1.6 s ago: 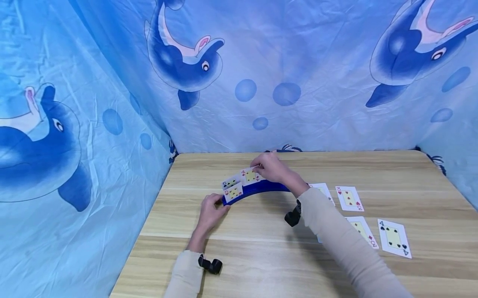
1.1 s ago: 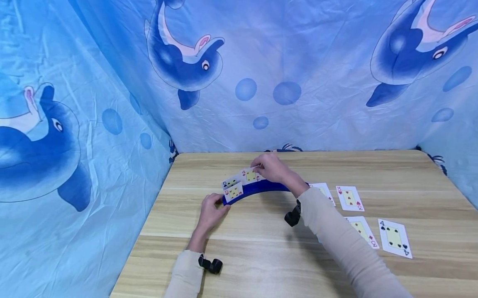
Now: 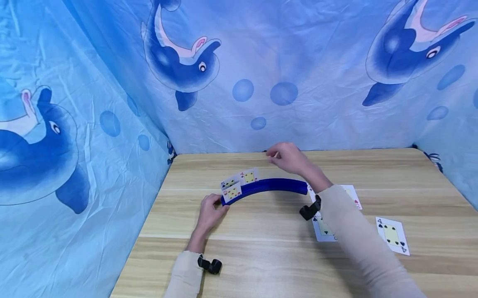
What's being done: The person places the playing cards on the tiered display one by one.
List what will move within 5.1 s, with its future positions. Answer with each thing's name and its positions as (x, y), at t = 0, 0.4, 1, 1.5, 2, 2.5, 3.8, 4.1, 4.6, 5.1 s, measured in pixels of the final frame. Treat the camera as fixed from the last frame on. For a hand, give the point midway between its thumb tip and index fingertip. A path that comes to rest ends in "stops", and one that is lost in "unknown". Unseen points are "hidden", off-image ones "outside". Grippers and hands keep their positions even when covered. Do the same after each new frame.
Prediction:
four of spades playing card: (392, 236) (392, 236) (392, 236) (392, 236) (392, 236) (392, 236) (396, 235) (395, 233) (399, 234) (403, 234)
right hand: (263, 158) (296, 151) (340, 163) (366, 183) (383, 205) (388, 224) (386, 240) (386, 235) (390, 234) (399, 230)

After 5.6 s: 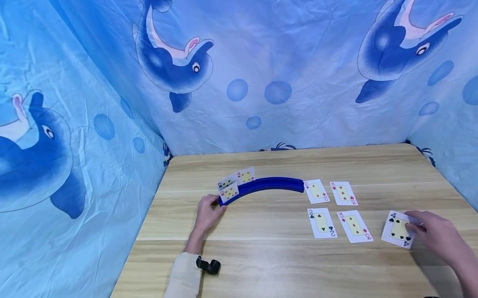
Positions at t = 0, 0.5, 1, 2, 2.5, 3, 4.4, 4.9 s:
four of spades playing card: (400, 229) (402, 220) (387, 200) (332, 171) (303, 167) (280, 168) (249, 182) (248, 183)
right hand: (408, 223) (414, 215) (396, 195) (335, 166) (305, 163) (280, 163) (247, 177) (246, 180)

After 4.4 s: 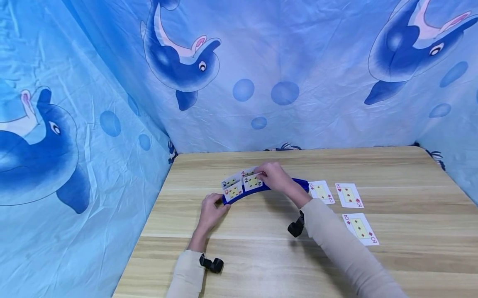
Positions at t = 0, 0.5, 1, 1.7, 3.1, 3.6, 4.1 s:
right hand: (251, 176) (250, 179) (258, 169) (306, 158) (342, 198) stops

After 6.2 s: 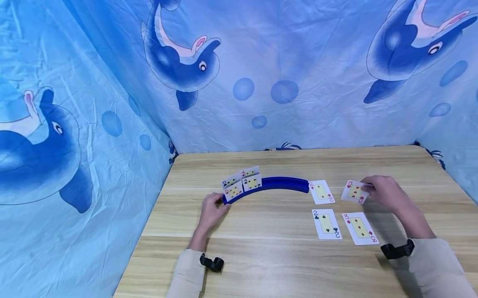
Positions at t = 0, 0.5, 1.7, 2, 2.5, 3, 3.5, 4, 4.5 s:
three of hearts playing card: (356, 192) (349, 180) (304, 163) (293, 163) (279, 166) (272, 168) stops
right hand: (362, 187) (354, 175) (305, 158) (295, 157) (279, 160) (272, 163) (271, 166) (276, 167) (293, 169)

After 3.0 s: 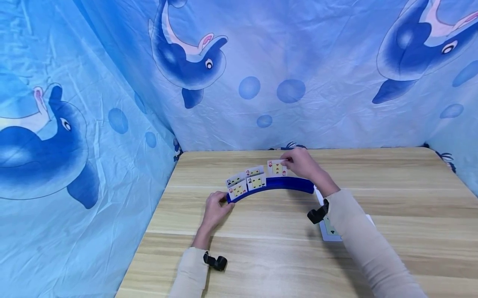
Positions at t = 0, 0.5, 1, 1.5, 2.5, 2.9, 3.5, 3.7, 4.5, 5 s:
three of diamonds playing card: (370, 220) (370, 220) (370, 220) (370, 220) (370, 220) (370, 220) (370, 220) (371, 231) stops
right hand: (277, 162) (276, 165) (281, 167) (298, 169) (337, 197) (346, 209) (358, 224) (361, 228) (359, 239) (358, 241)

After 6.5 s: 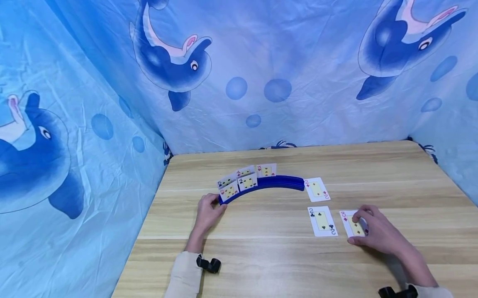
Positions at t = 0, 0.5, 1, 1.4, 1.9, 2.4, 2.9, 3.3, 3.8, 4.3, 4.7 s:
three of diamonds playing card: (356, 224) (356, 224) (359, 224) (362, 224) (362, 222) (359, 220) (347, 208) (328, 194) (303, 180) (286, 173) (276, 172)
right hand: (349, 235) (349, 234) (353, 225) (357, 224) (365, 216) (364, 216) (352, 205) (333, 191) (306, 175) (287, 168) (277, 167)

